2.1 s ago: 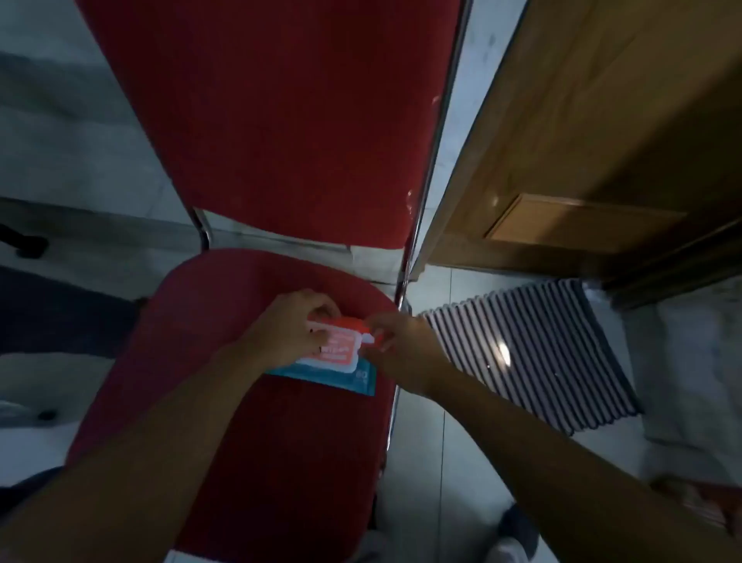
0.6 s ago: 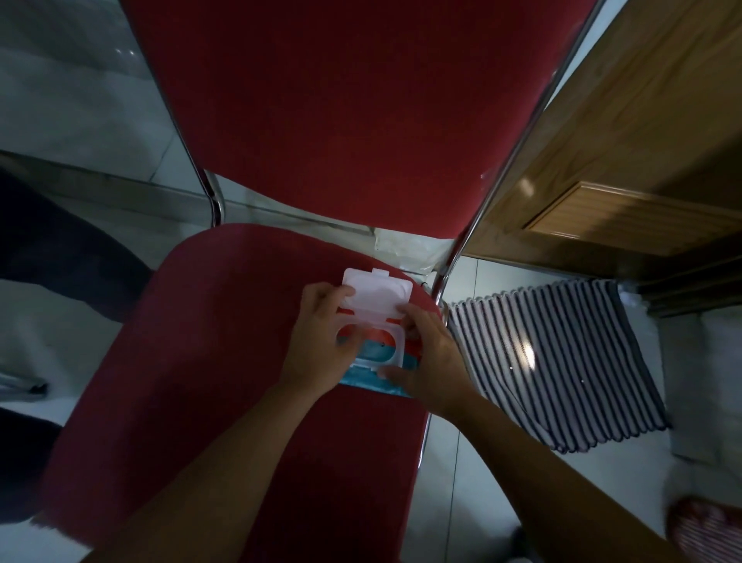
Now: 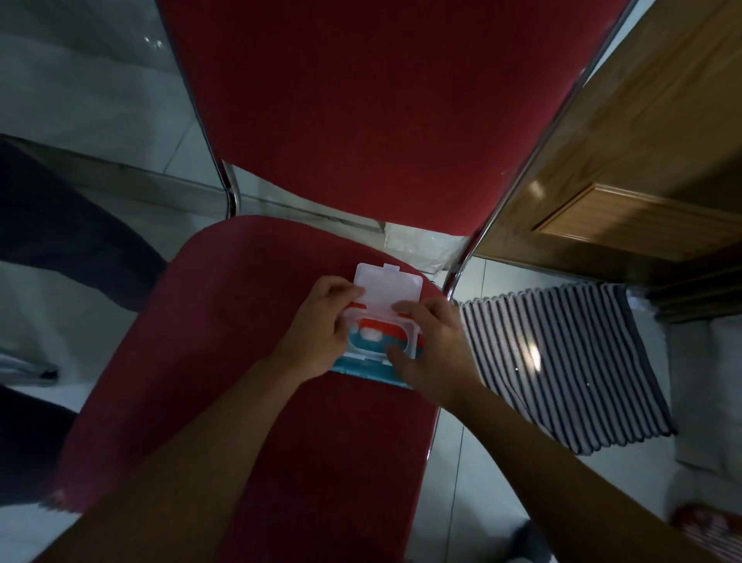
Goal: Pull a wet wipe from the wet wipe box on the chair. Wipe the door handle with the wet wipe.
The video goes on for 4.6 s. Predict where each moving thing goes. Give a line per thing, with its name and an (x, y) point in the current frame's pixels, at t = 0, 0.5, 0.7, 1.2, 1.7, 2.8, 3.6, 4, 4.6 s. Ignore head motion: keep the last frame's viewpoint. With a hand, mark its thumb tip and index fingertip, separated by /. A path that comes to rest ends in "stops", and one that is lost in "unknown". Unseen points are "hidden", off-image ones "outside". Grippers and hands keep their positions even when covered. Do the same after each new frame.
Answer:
red and teal wet wipe pack with white flip lid: (378, 341) (373, 348) (382, 346) (384, 346) (382, 348) (392, 353) hidden hidden hidden
white wet wipe: (371, 334) (369, 330) (378, 319) (405, 338) (428, 362) (449, 399) hidden hidden hidden
left hand: (340, 315)/(358, 281) (339, 312)/(359, 282) (341, 312)/(360, 283) (342, 320)/(360, 285) (338, 318)/(356, 287) (381, 347)/(383, 329) unknown
right hand: (385, 345)/(396, 305) (374, 314)/(367, 320) (395, 304)/(386, 308) (404, 307)/(396, 301) (423, 314)/(407, 300) (449, 346)/(423, 339) unknown

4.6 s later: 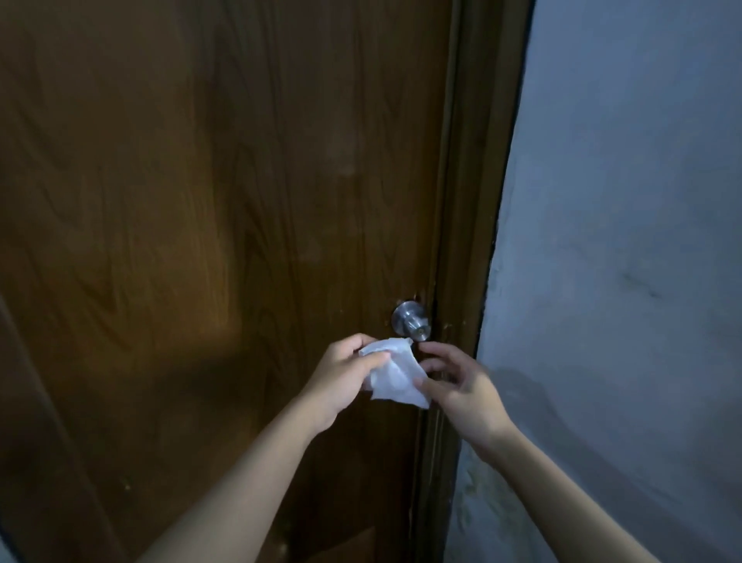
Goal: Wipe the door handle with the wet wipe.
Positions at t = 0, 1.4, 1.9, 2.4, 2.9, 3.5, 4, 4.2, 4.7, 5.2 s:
white wet wipe: (397, 371) (425, 313) (427, 322) (416, 321) (421, 320) (430, 326) (415, 317) (427, 325) (424, 336) (421, 319)
left hand: (387, 353)/(393, 353) (425, 341)/(404, 294) (421, 331)/(403, 294) (421, 332)/(405, 296) (422, 332)/(404, 297) (422, 333)/(404, 297) (423, 332)/(405, 297) (423, 332)/(404, 296) (419, 334)/(404, 295) (409, 337)/(402, 298)
right hand: (413, 378)/(418, 345) (432, 333)/(429, 307) (429, 325)/(426, 309) (425, 337)/(418, 312) (426, 331)/(423, 314) (423, 329)/(425, 310) (423, 330)/(412, 317) (425, 329)/(424, 317) (420, 336)/(409, 330) (430, 339)/(419, 309)

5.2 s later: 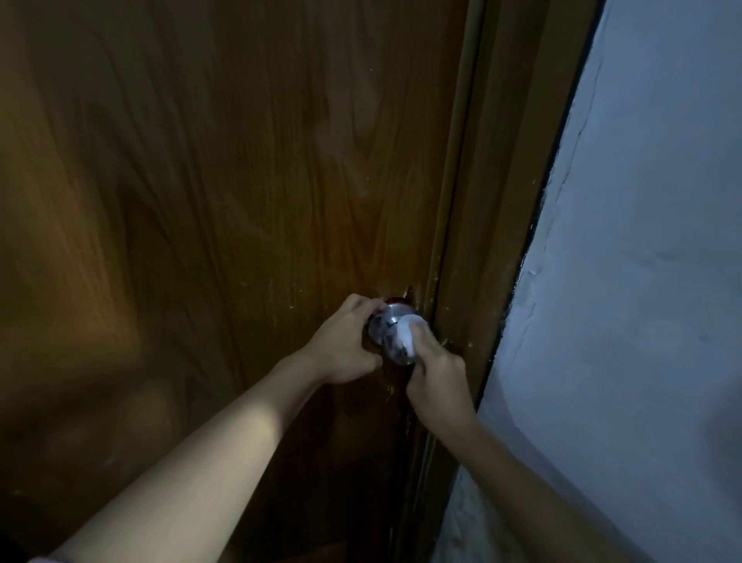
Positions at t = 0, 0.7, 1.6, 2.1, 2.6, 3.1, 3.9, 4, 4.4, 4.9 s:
white wet wipe: (407, 332) (400, 330) (410, 338) (403, 333) (396, 362) (395, 392) (406, 343) (403, 344) (403, 348) (397, 360)
left hand: (383, 358)/(384, 297) (381, 359)/(384, 299) (382, 354)/(383, 300) (383, 353)/(385, 299) (386, 355)/(385, 299) (396, 382)/(394, 358) (401, 347)/(391, 312) (401, 347)/(386, 320) (404, 349)/(389, 360) (402, 366)/(405, 356)
right hand: (415, 362)/(406, 316) (413, 357)/(401, 322) (413, 349)/(412, 319) (416, 359)/(401, 334) (402, 360)/(392, 353) (396, 370)/(388, 381) (417, 349)/(412, 313) (418, 345)/(410, 313) (425, 345)/(410, 318) (425, 356)/(406, 318)

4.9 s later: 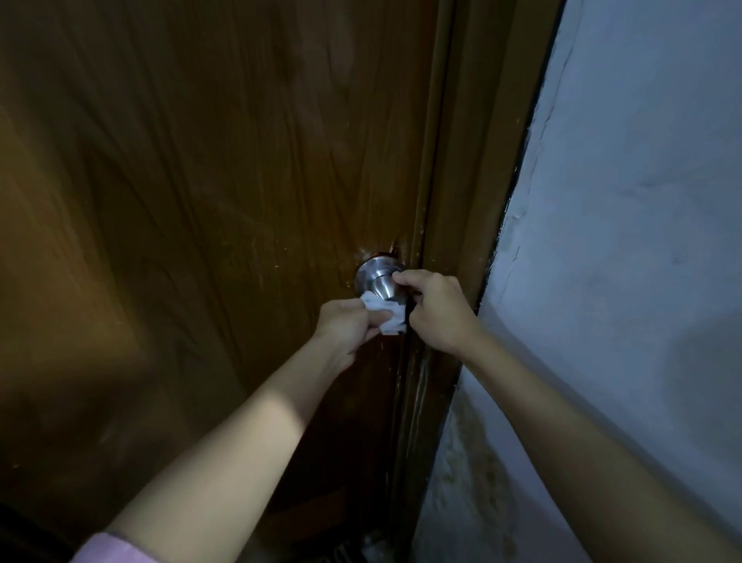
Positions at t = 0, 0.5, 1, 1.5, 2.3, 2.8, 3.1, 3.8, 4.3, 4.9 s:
white wet wipe: (386, 312) (397, 312) (396, 313) (398, 329) (397, 251) (407, 263) (410, 269) (401, 258) (405, 264) (409, 270)
left hand: (390, 317)/(394, 307) (400, 317)/(405, 299) (397, 317)/(397, 302) (403, 334)/(412, 314) (385, 295)/(368, 248) (387, 299)/(372, 250) (387, 296)/(373, 249) (380, 315)/(379, 249) (360, 323)/(378, 250) (360, 328)/(376, 251)
right hand: (412, 306)/(393, 271) (401, 314)/(395, 271) (408, 305)/(397, 270) (389, 316)/(407, 287) (379, 270)/(386, 257) (383, 274)/(390, 260) (383, 268)/(398, 258) (385, 282)/(394, 253) (389, 281)/(390, 263) (406, 294)/(397, 289)

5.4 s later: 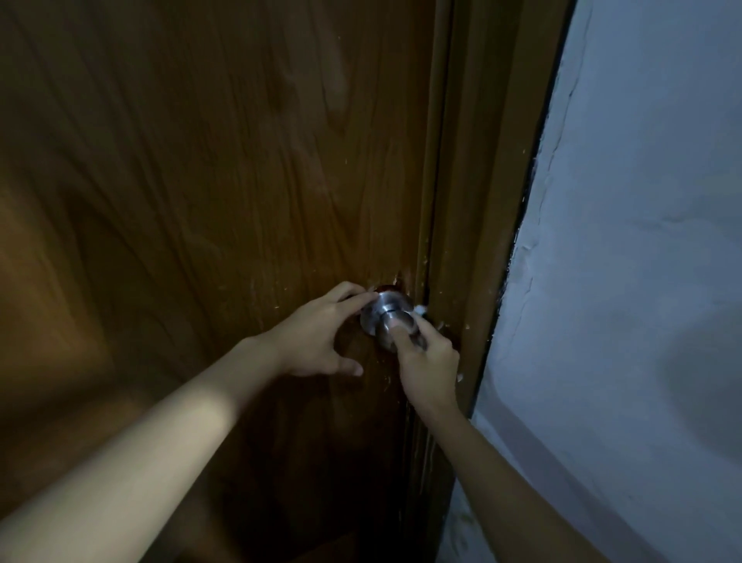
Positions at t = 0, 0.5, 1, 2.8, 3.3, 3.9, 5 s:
white wet wipe: (420, 310) (362, 331) (366, 312) (404, 297) (366, 347) (372, 345) (399, 283)
left hand: (367, 369)/(380, 286) (367, 358)/(369, 289) (364, 391)/(369, 311) (358, 339)/(407, 297) (353, 416)/(367, 340) (373, 410)/(376, 334) (388, 325)/(358, 279)
right hand: (393, 320)/(394, 308) (389, 314)/(380, 311) (390, 311)/(376, 322) (390, 318)/(387, 310) (387, 321)/(387, 320) (410, 341)/(377, 344) (387, 300)/(370, 288)

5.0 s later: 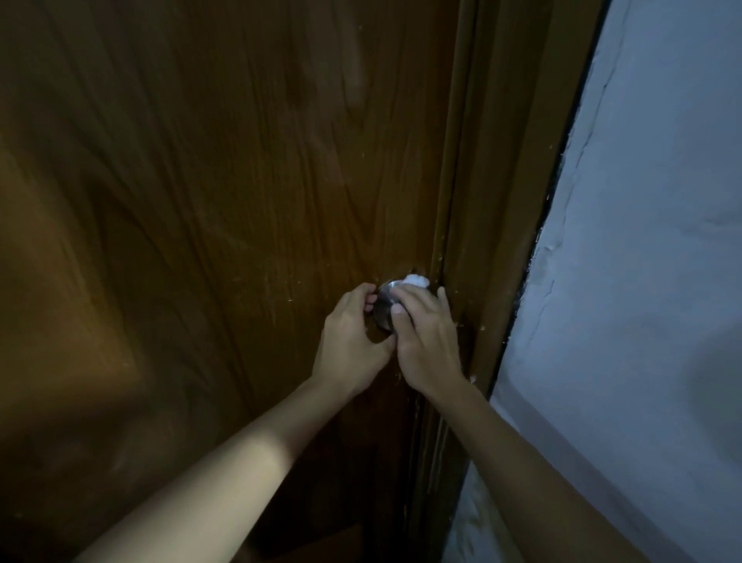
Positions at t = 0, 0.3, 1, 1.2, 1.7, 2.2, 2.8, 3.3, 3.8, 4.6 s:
white wet wipe: (414, 282) (382, 324) (409, 311) (430, 302) (409, 304) (432, 318) (432, 339) (431, 306) (429, 331) (407, 341)
left hand: (401, 324)/(372, 276) (408, 342)/(371, 276) (410, 348)/(404, 294) (422, 359)/(408, 304) (429, 368)/(414, 316) (424, 379)/(416, 321) (414, 354)/(409, 306) (423, 329)/(425, 307) (424, 307)/(430, 291) (384, 337)/(395, 363)
right hand: (401, 299)/(384, 286) (383, 310)/(378, 307) (411, 303)/(410, 285) (447, 290)/(441, 279) (422, 296)/(410, 292) (443, 349)/(428, 329) (445, 338)/(438, 321) (471, 294)/(466, 286) (439, 287)/(435, 287) (452, 336)/(440, 319)

